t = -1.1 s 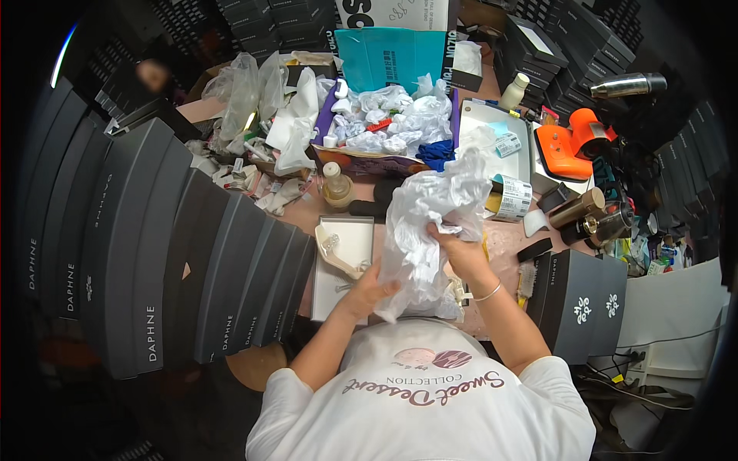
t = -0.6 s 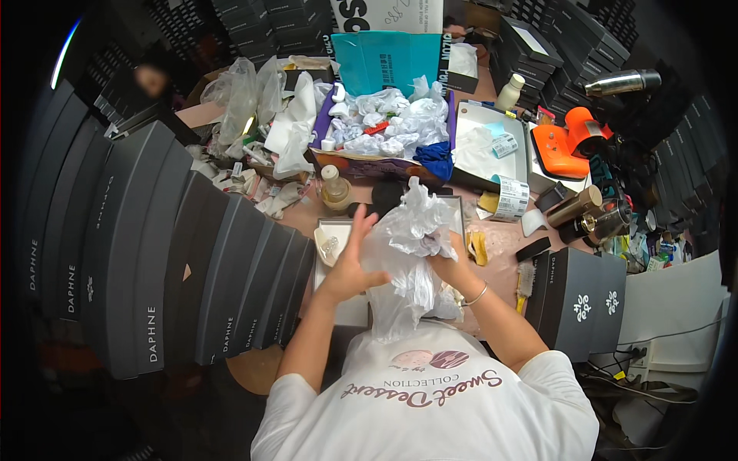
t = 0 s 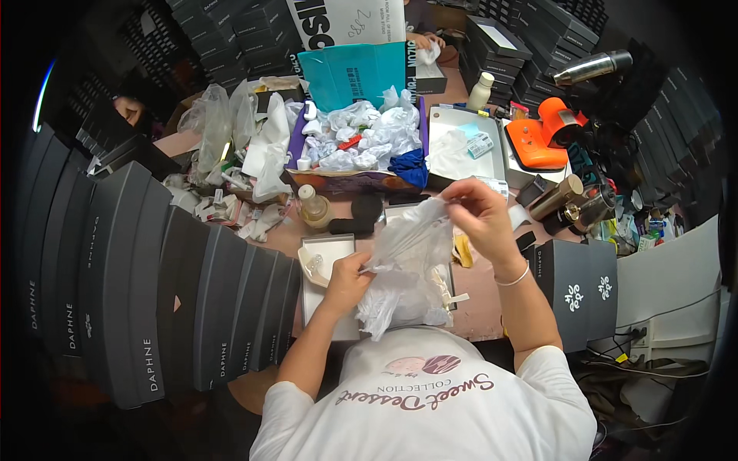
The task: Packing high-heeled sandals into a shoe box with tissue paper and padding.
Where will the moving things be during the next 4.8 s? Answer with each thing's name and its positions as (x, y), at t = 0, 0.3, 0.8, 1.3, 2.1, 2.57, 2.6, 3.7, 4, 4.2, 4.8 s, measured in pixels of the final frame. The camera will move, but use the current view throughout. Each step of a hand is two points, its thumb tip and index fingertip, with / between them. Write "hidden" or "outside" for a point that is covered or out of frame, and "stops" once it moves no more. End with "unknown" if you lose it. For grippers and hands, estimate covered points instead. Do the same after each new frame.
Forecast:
white tissue paper: (406, 263) (400, 235) (410, 298) (398, 287) (396, 295) (391, 292) (392, 292) (401, 279) (389, 286) (384, 297) (415, 308)
left hand: (375, 271)/(380, 257) (377, 255)/(378, 244) (379, 271)/(383, 269) (388, 274)/(387, 258) (384, 274)/(387, 257) (388, 284)/(394, 275) (386, 284)/(393, 274) (375, 283)/(390, 273) (367, 287)/(374, 273) (384, 293)/(383, 276) (336, 296)/(340, 282)
right hand: (449, 208)/(446, 197) (428, 260)/(435, 204) (440, 255)/(429, 228) (413, 262)/(409, 247) (408, 290)/(401, 273) (410, 294)/(403, 264) (408, 295)/(402, 263) (407, 282)/(402, 260) (400, 300)/(397, 260) (388, 305)/(385, 259) (411, 315)/(414, 298)

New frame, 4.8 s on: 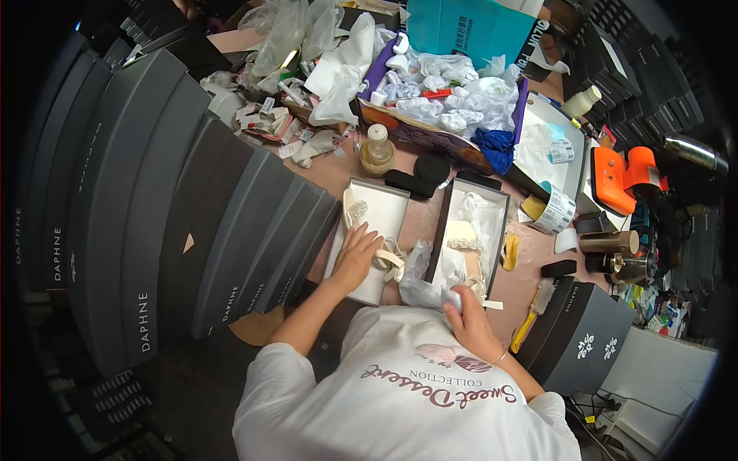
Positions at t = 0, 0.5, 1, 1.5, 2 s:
white tissue paper: (453, 300) (488, 278) (410, 302) (407, 331) (398, 344)
cream high-heeled sandal: (369, 240) (382, 218) (418, 307) stops
left hand: (371, 252)/(380, 239) (378, 235)/(382, 203) (411, 247)/(443, 248) (418, 259)/(443, 265) (415, 266)/(440, 273)
right hand: (447, 306)/(455, 288) (481, 293)/(484, 273) (419, 321)/(415, 296) (405, 345)/(407, 313) (394, 370)/(397, 334)

